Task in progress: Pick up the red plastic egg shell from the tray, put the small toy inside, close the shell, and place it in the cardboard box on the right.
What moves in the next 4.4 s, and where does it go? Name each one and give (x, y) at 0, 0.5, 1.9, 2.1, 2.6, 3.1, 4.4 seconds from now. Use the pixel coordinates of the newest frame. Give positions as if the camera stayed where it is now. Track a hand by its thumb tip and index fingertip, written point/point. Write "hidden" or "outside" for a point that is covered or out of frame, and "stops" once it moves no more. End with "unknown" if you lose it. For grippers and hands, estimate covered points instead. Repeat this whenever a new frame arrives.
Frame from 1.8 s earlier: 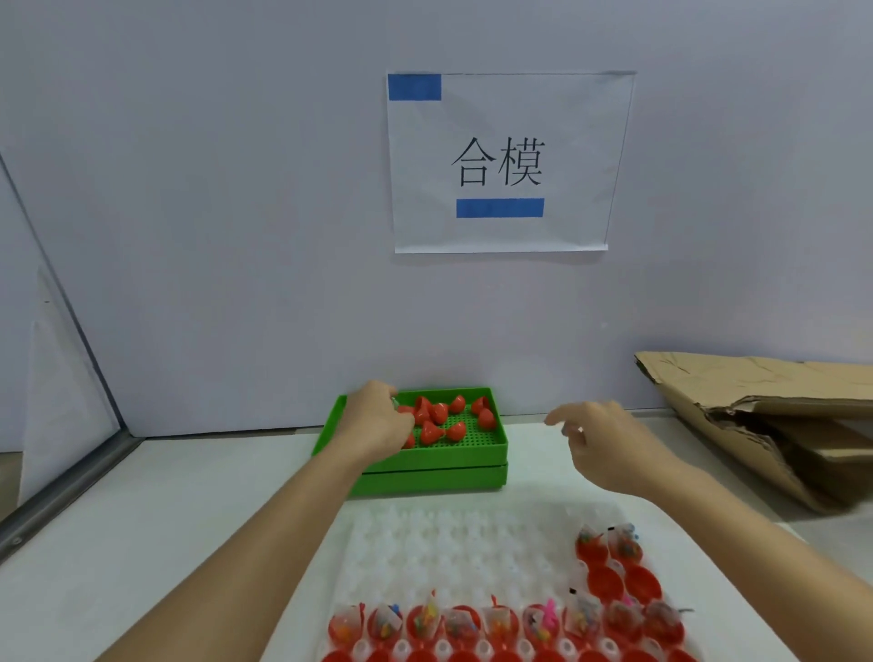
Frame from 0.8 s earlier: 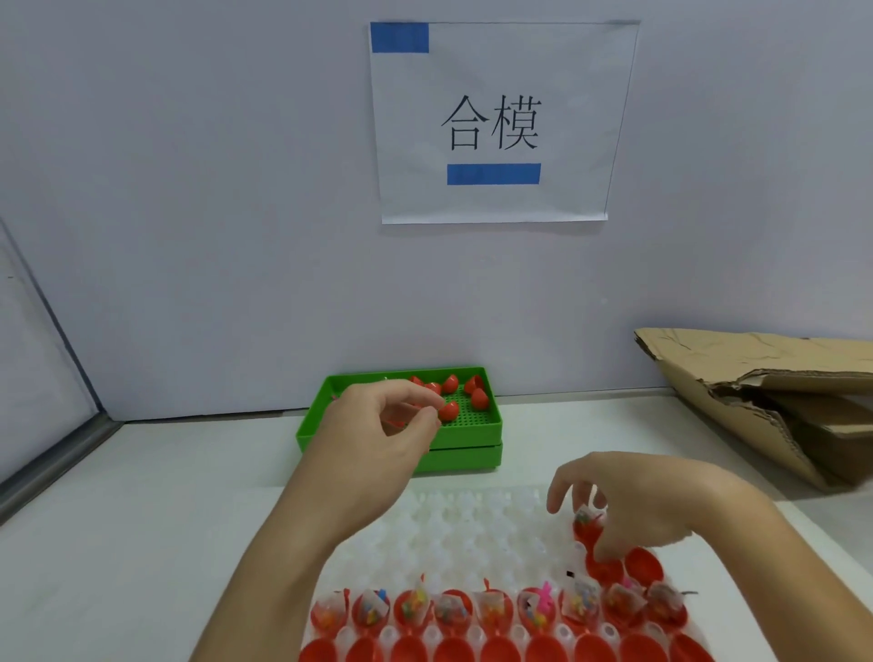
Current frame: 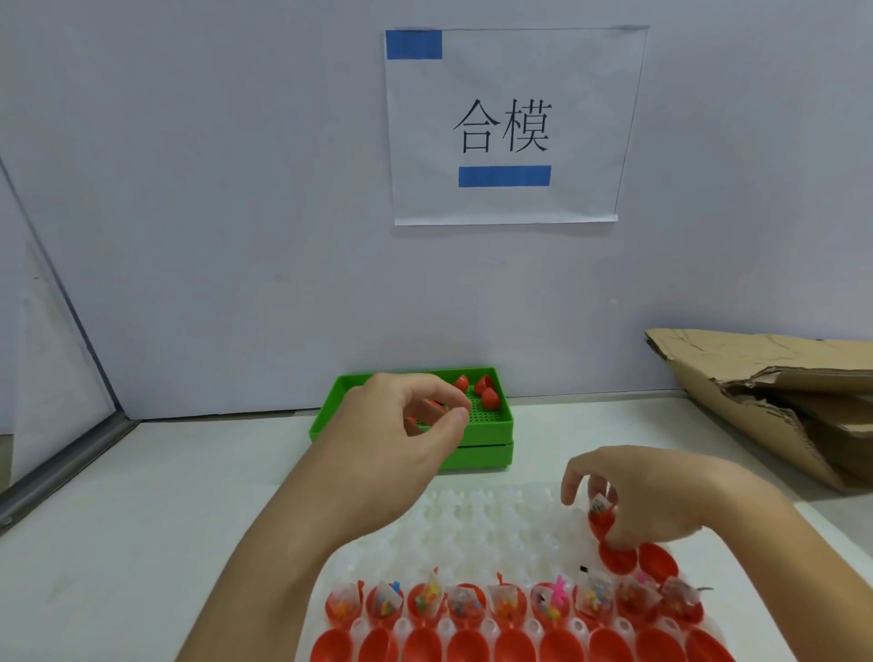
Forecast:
red plastic egg shell with wrapped toy: (610, 541) (505, 492) (451, 413) (460, 416) (472, 433) (468, 428) (480, 426)
left hand: (467, 401)/(481, 407) (463, 454)/(464, 413) (458, 433)/(438, 404) (480, 444)/(446, 415) (496, 456)/(459, 432) (502, 437)/(471, 426) (498, 426)/(484, 407)
right hand: (606, 540)/(555, 503) (493, 494)/(451, 424) (478, 443)/(451, 387) (470, 422)/(454, 389) (464, 416)/(459, 417) (467, 409)/(457, 415) (470, 399)/(469, 399)

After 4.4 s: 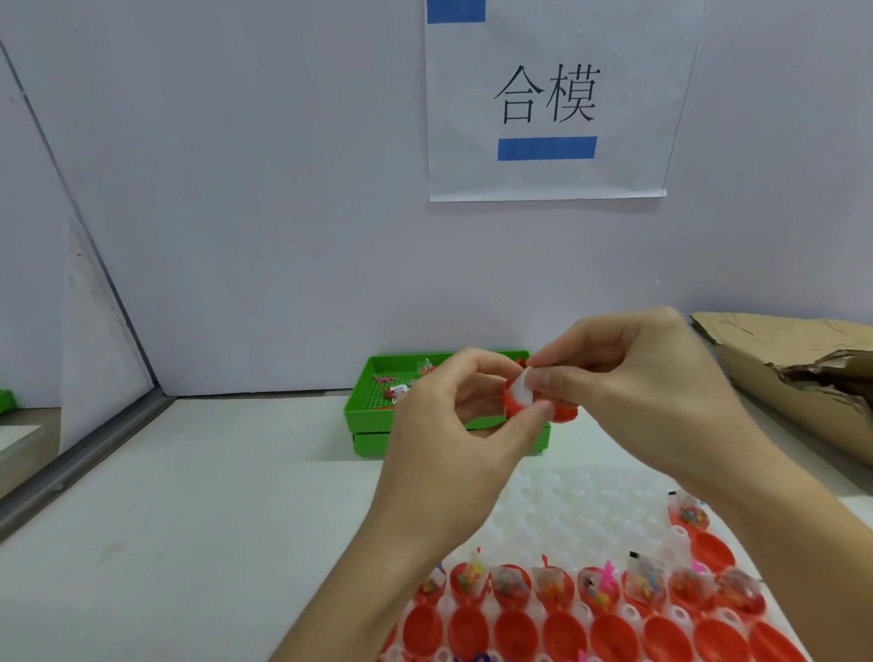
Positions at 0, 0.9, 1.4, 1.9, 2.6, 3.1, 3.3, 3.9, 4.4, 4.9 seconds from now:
red plastic egg shell with wrapped toy: (536, 401) (510, 374) (514, 376) (526, 368) (518, 372) (524, 368) (524, 363) (510, 361) (504, 358) (502, 357)
left hand: (554, 402)/(539, 382) (490, 373)/(484, 376) (517, 380)/(500, 393) (525, 379)/(513, 382) (530, 369)/(523, 367) (535, 395)/(514, 338) (533, 384)/(529, 345) (530, 386)/(512, 321) (527, 392)/(511, 337) (523, 388)/(511, 325)
right hand: (522, 375)/(523, 374) (537, 390)/(515, 373) (532, 380)/(514, 348) (551, 371)/(526, 342) (528, 392)/(504, 345) (535, 386)/(518, 339) (537, 382)/(517, 342) (533, 376)/(513, 339) (534, 372)/(516, 333) (527, 363)/(503, 327)

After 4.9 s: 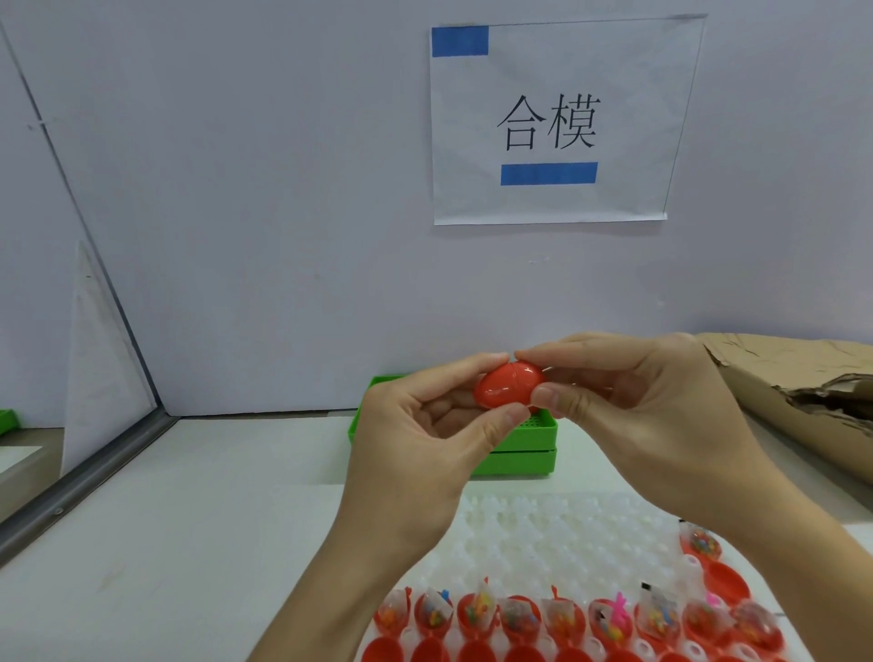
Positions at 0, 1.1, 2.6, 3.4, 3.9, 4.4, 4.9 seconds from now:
red plastic egg shell with wrapped toy: (510, 385) (510, 384) (504, 382) (516, 387) (516, 381) (512, 397) (484, 391)
left hand: (531, 417)/(519, 353) (530, 422)/(517, 360) (523, 397)/(526, 367) (534, 427)/(528, 359) (534, 418)/(535, 345) (511, 417)/(526, 363) (504, 409)/(514, 387)
right hand: (536, 392)/(511, 355) (536, 405)/(525, 355) (530, 407)/(520, 358) (534, 424)/(525, 368) (525, 414)/(531, 364) (518, 415)/(516, 377) (501, 402)/(478, 366)

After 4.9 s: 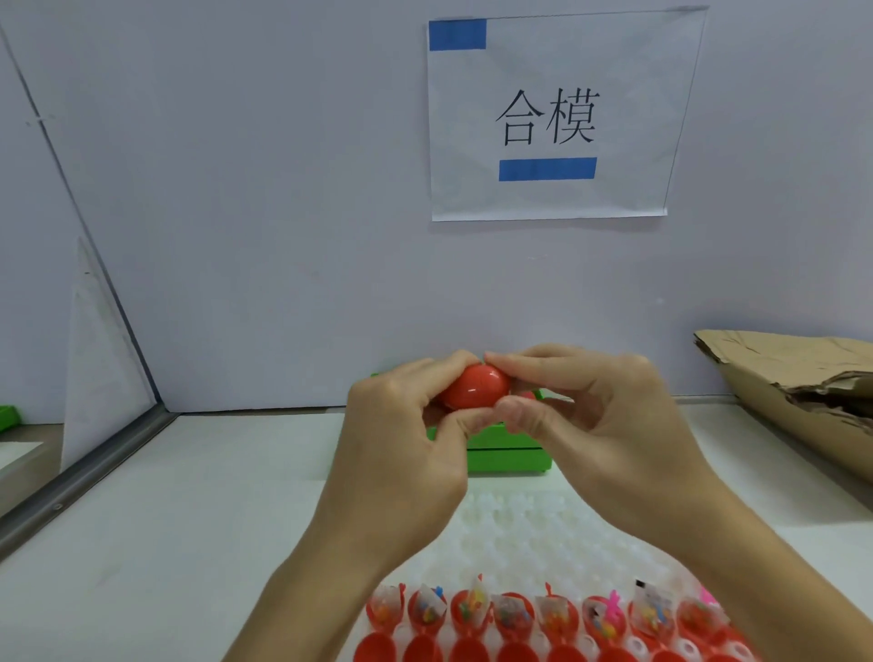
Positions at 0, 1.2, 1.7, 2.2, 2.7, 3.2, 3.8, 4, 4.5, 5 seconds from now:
red plastic egg shell with wrapped toy: (476, 388) (520, 403) (512, 399) (521, 398) (516, 398) (523, 401) (518, 393) (518, 396) (523, 393) (513, 387)
left hand: (497, 405)/(507, 383) (520, 430)/(543, 362) (481, 409)/(505, 354) (536, 437)/(527, 339) (534, 421)/(544, 372) (545, 423)/(561, 381) (564, 430)/(546, 374) (558, 445)/(540, 365) (540, 427)/(537, 367) (532, 418)/(532, 361)
right hand: (493, 399)/(470, 362) (521, 405)/(472, 403) (503, 399)/(461, 393) (504, 400)/(475, 397) (536, 361)/(462, 405) (538, 374)/(478, 413) (546, 336)/(454, 394) (534, 362)/(465, 392) (545, 343)/(464, 387) (546, 334)/(462, 375)

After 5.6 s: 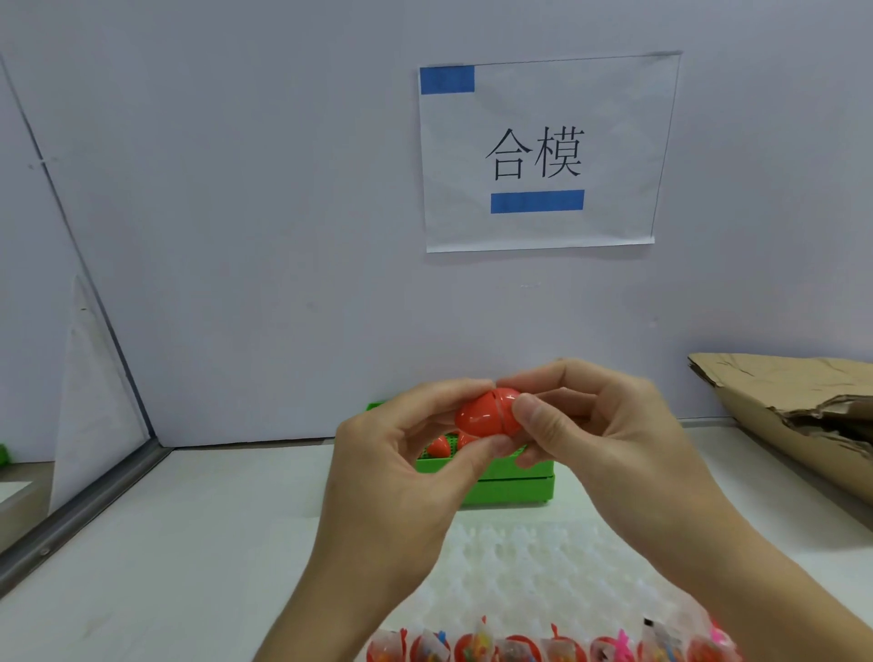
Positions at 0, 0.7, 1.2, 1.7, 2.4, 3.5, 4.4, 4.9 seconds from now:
red plastic egg shell with wrapped toy: (492, 412) (497, 438) (488, 415) (490, 437) (470, 431) (507, 438) (511, 438) (560, 435)
left hand: (519, 448)/(508, 386) (469, 439)/(507, 399) (531, 428)/(518, 389) (510, 468)/(510, 421) (506, 435)/(504, 422) (526, 461)/(528, 395) (512, 445)/(508, 385) (577, 520)/(533, 383)
right hand: (523, 406)/(495, 395) (504, 433)/(493, 420) (520, 409)/(497, 400) (512, 431)/(508, 436) (466, 418)/(452, 422) (519, 432)/(477, 452) (513, 406)/(467, 438) (570, 393)/(483, 419)

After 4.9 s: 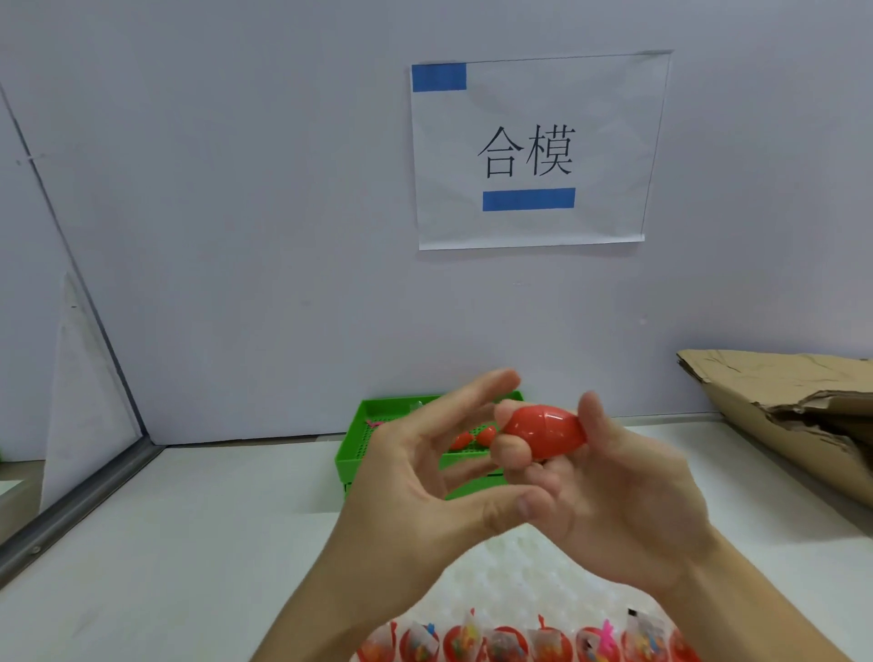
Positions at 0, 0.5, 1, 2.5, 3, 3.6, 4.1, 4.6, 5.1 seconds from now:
red plastic egg shell with wrapped toy: (544, 431) (520, 461) (509, 449) (479, 414) (505, 408) hidden hidden hidden hidden
left hand: (559, 513)/(520, 381) (526, 477)/(540, 430) (487, 461)/(531, 421) (504, 424)/(488, 398) (538, 460)/(488, 396) (523, 454)/(481, 393) (453, 428)/(459, 430) (460, 450)/(472, 462) (472, 469)/(486, 479)
right hand: (554, 390)/(470, 415) (530, 422)/(461, 452) (510, 411)/(460, 458) (505, 399)/(464, 419) (480, 419)/(484, 428) (820, 383)/(833, 390) (659, 353)/(625, 351) (662, 488)/(653, 505) (651, 566)/(667, 537)

